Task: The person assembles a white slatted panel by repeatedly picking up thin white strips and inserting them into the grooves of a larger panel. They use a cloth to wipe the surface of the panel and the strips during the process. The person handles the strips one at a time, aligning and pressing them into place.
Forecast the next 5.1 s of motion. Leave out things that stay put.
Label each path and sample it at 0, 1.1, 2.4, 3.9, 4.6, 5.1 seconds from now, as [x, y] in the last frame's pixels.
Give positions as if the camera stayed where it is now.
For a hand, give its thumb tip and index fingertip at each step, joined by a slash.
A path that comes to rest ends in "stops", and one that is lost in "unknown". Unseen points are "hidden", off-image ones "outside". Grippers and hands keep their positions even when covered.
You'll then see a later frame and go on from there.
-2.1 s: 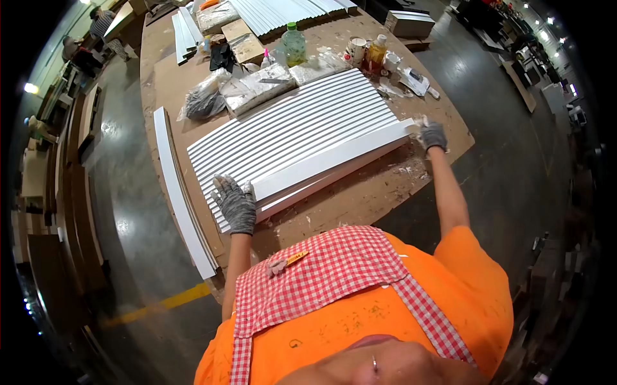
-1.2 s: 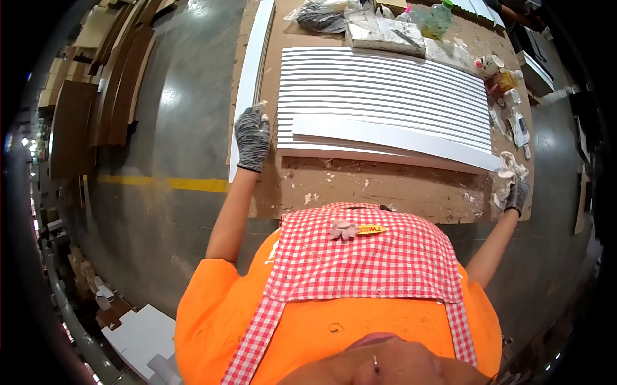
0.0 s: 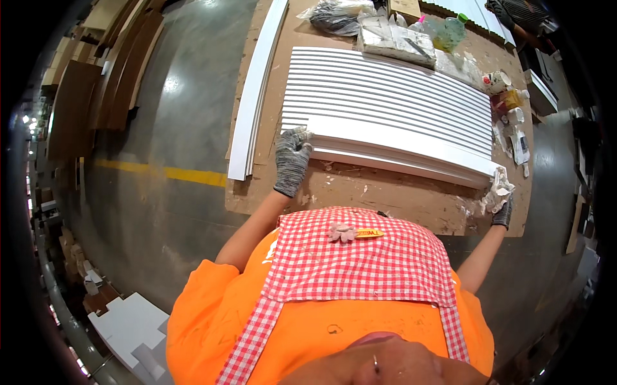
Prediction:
crumpled white cloth: [497, 189] [510, 199] [428, 156] [326, 140] [324, 148] [438, 170]
left hand: [306, 143]/[307, 132] [322, 147]/[308, 116] [324, 143]/[309, 116] [308, 142]/[287, 121] [294, 125]/[295, 114] [297, 136]/[282, 118]
right hand: [506, 186]/[501, 184] [516, 197]/[517, 197] [427, 150]/[435, 144] [308, 143]/[308, 129] [307, 152]/[306, 133] [431, 165]/[437, 146]

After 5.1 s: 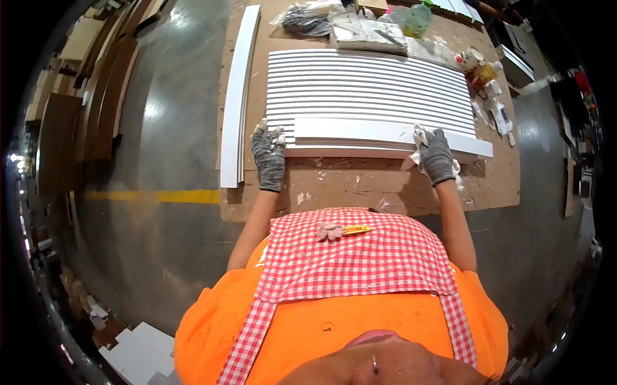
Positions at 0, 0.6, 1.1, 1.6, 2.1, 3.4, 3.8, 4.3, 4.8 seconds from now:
crumpled white cloth: [424, 152] [323, 163] [329, 179] stops
small metal blade: [386, 36] [386, 36] [386, 36] [382, 36] [388, 36] [386, 119] stops
left hand: [282, 139]/[266, 123] [276, 144]/[267, 128] [302, 145]/[292, 112] [307, 145]/[293, 119] [308, 144]/[295, 120] [297, 154]/[294, 127] [299, 156]/[294, 128] [313, 153]/[298, 126] [308, 155]/[297, 127]
right hand: [416, 147]/[419, 128] [304, 181]/[291, 160] [344, 157]/[340, 144] [387, 42]/[389, 38] [388, 37]/[393, 38] [390, 118]/[390, 123] stops

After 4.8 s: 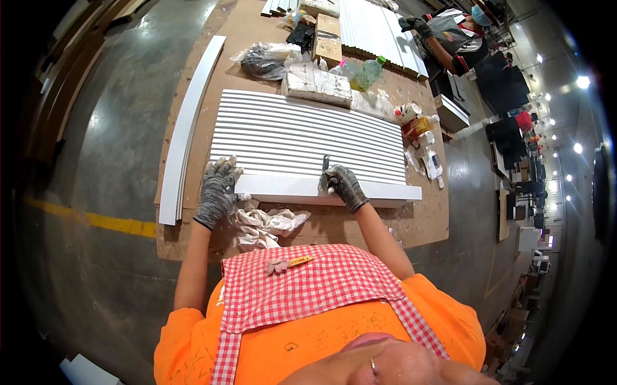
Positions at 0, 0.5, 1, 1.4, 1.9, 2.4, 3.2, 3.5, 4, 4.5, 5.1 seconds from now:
small metal blade: [325, 169] [301, 172] [248, 176] [382, 181] [358, 179] [415, 175] [406, 168] stops
right hand: [330, 168]/[328, 171] [303, 176]/[307, 175] [248, 197]/[255, 182] [380, 192]/[382, 184] [358, 184]/[362, 181] [413, 177]/[411, 179] [406, 170]/[407, 173] stops

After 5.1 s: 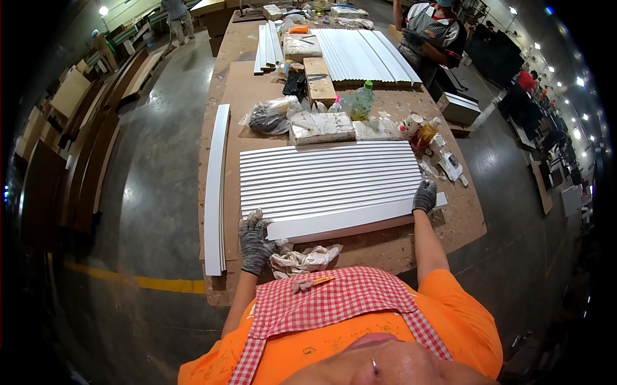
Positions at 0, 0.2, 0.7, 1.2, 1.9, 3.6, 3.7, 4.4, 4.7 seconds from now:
small metal blade: [425, 176] [426, 177] [425, 178] [402, 166] [285, 221] [311, 214] [370, 198] [442, 205] [358, 209]
left hand: [285, 242]/[268, 222] [285, 242]/[268, 222] [284, 241]/[268, 222] [281, 245]/[263, 222] [290, 241]/[258, 218] [266, 232]/[264, 226] [269, 234]/[266, 227] [259, 228]/[254, 218] [257, 233]/[260, 224]
right hand: [426, 180]/[427, 183] [426, 180]/[428, 183] [427, 180]/[428, 183] [403, 172]/[402, 166] [292, 221]/[290, 217] [315, 220]/[314, 218] [374, 202]/[375, 202] [437, 205]/[436, 206] [361, 214]/[365, 210]

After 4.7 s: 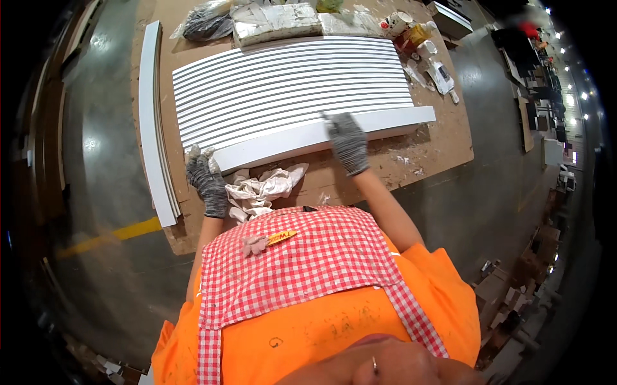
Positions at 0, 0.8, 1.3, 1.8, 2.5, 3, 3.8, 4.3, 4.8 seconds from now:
long white strip: [326, 132] [333, 124] [332, 119] [337, 125] [328, 130] [315, 134] [322, 129] [330, 126] [325, 124]
small metal blade: [327, 118] [436, 113] [440, 105] [406, 102] [279, 128] [214, 154] [364, 109] [374, 106] [387, 90]
left hand: [207, 161]/[209, 150] [203, 158]/[199, 148] [199, 156]/[199, 148] [205, 157]/[203, 149] [219, 171]/[212, 162] [196, 198]/[191, 192] [231, 170]/[209, 151] [227, 171]/[212, 147] [230, 161]/[220, 146]
right hand: [331, 124]/[336, 120] [439, 111]/[438, 110] [440, 104]/[438, 106] [407, 104]/[406, 103] [280, 136]/[278, 128] [221, 156]/[219, 153] [367, 119]/[366, 108] [376, 112]/[376, 109] [387, 96]/[391, 94]

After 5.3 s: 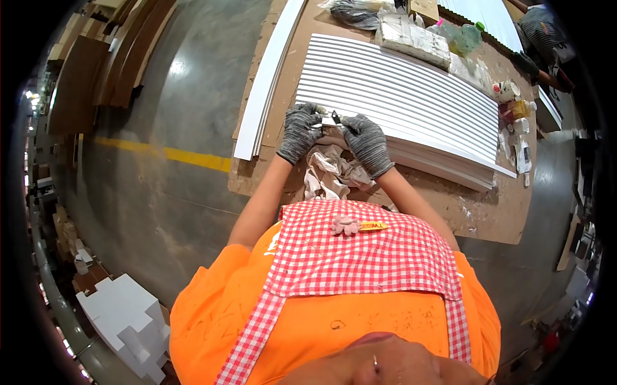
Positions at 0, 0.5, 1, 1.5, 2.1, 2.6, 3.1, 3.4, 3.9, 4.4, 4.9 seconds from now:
long white strip: [429, 142] [426, 144] [425, 143] [426, 143] [428, 141] [427, 139] [433, 144] [433, 143] [430, 143] [422, 149] [415, 150]
small metal blade: [336, 118] [333, 116] [332, 116] [331, 117] [335, 114] [369, 117] [370, 127] [500, 172] [526, 179] [518, 167] [484, 141]
left hand: [325, 130]/[325, 118] [327, 131]/[325, 119] [329, 132]/[326, 119] [328, 132]/[325, 120] [329, 130]/[329, 118] [323, 130]/[325, 119] [325, 121]/[324, 113] [319, 114]/[320, 107] [304, 107]/[306, 101] [310, 120]/[312, 111] [296, 105]/[300, 109]
right hand: [344, 129]/[343, 122] [340, 128]/[339, 122] [338, 126]/[338, 120] [334, 128]/[334, 123] [336, 124]/[337, 119] [370, 126]/[371, 120] [372, 136]/[376, 129] [501, 172]/[502, 170] [526, 183]/[526, 186] [518, 169]/[516, 171] [484, 149]/[482, 150]

